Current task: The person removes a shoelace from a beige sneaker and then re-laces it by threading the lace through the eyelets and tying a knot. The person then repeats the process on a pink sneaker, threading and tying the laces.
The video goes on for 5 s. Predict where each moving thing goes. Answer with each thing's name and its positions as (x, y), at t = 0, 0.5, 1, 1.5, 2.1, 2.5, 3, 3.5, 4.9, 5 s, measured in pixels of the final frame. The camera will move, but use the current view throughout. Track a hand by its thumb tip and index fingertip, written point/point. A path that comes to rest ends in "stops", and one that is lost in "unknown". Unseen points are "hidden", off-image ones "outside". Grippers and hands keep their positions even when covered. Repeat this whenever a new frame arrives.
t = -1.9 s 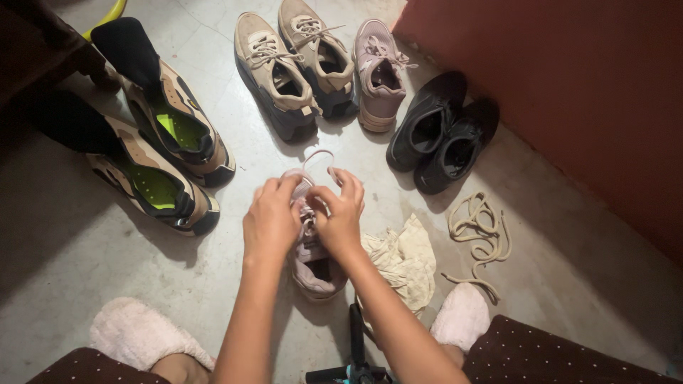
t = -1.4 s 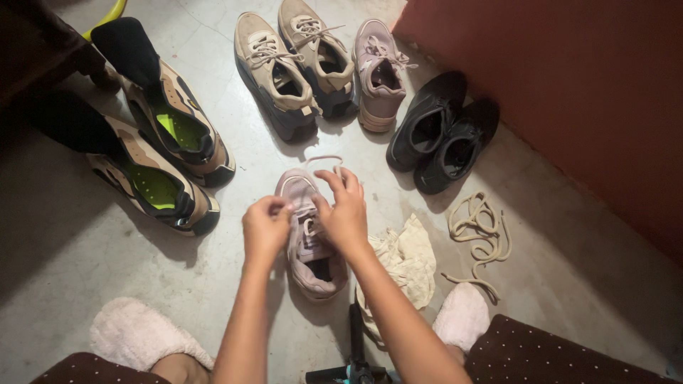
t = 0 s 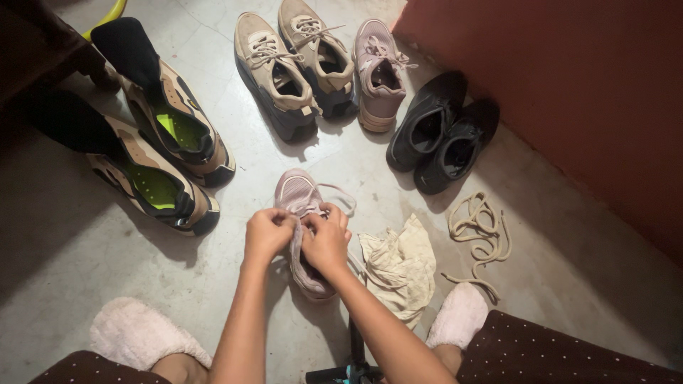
pink shoelace: (305, 210) (307, 214) (306, 210) (346, 203) (325, 219) (322, 220) (329, 221) (275, 209) (313, 225) (313, 225)
left hand: (295, 219)/(290, 216) (296, 225)/(283, 209) (292, 222)/(277, 203) (288, 222)/(270, 197) (308, 227)/(295, 208) (296, 227)/(296, 210) (317, 200)/(312, 202) (186, 183)/(131, 178) (334, 237)/(294, 210) (315, 234)/(292, 222)
right hand: (302, 230)/(303, 226) (317, 216)/(320, 214) (302, 225)/(306, 218) (468, 163)/(469, 162) (341, 202)/(339, 185) (329, 213)/(331, 215) (328, 187)/(323, 185) (317, 233)/(326, 227) (348, 235)/(357, 243) (347, 220)/(350, 212)

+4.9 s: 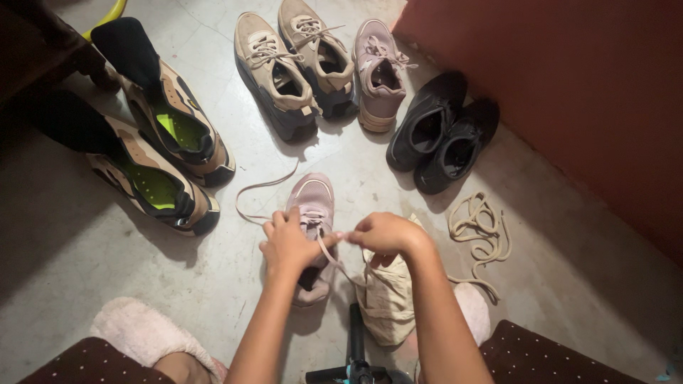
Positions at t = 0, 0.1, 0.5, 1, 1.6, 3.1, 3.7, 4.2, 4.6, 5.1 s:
pink sneaker: (312, 237) (312, 237) (308, 236) (312, 236) (339, 192) (360, 181) (344, 197) (347, 190) (341, 192) (331, 192)
pink shoelace: (314, 225) (314, 225) (301, 221) (317, 223) (339, 179) (378, 179) (350, 194) (345, 186) (338, 190) (329, 186)
left hand: (335, 237)/(295, 210) (316, 234)/(294, 223) (295, 228)/(291, 230) (310, 221)/(301, 222) (333, 203)/(325, 208) (379, 212)/(373, 225) (339, 213)/(325, 224) (331, 199)/(323, 183) (329, 200)/(321, 198) (337, 194)/(321, 202)
right hand: (350, 235)/(358, 243) (349, 220)/(351, 213) (308, 222)/(308, 196) (309, 188)/(327, 177) (343, 131)/(359, 135) (395, 114)/(394, 123) (375, 145)/(374, 142) (378, 137)/(386, 133) (362, 144)/(378, 139) (363, 145)/(381, 140)

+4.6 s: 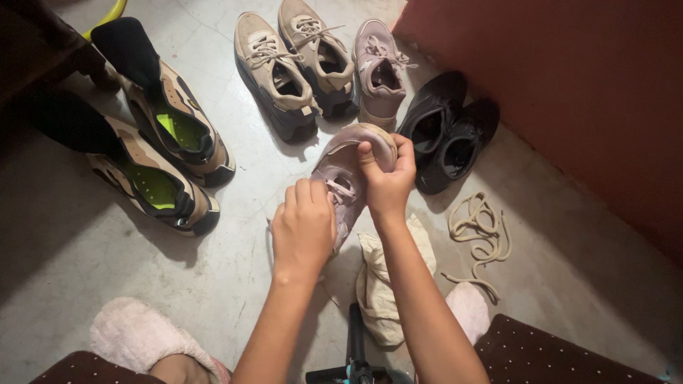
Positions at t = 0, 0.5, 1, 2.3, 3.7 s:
pink sneaker: (341, 192) (331, 192) (325, 192) (336, 197) (372, 209)
pink shoelace: (338, 190) (330, 186) (332, 190) (338, 203) (365, 204)
left hand: (330, 200)/(322, 198) (337, 194)/(321, 202) (336, 204)/(327, 205) (325, 211)/(320, 202) (328, 224)/(325, 213)
right hand: (363, 144)/(379, 139) (363, 145)/(381, 140) (365, 152)/(388, 153) (357, 155)/(374, 152) (405, 145)/(410, 148)

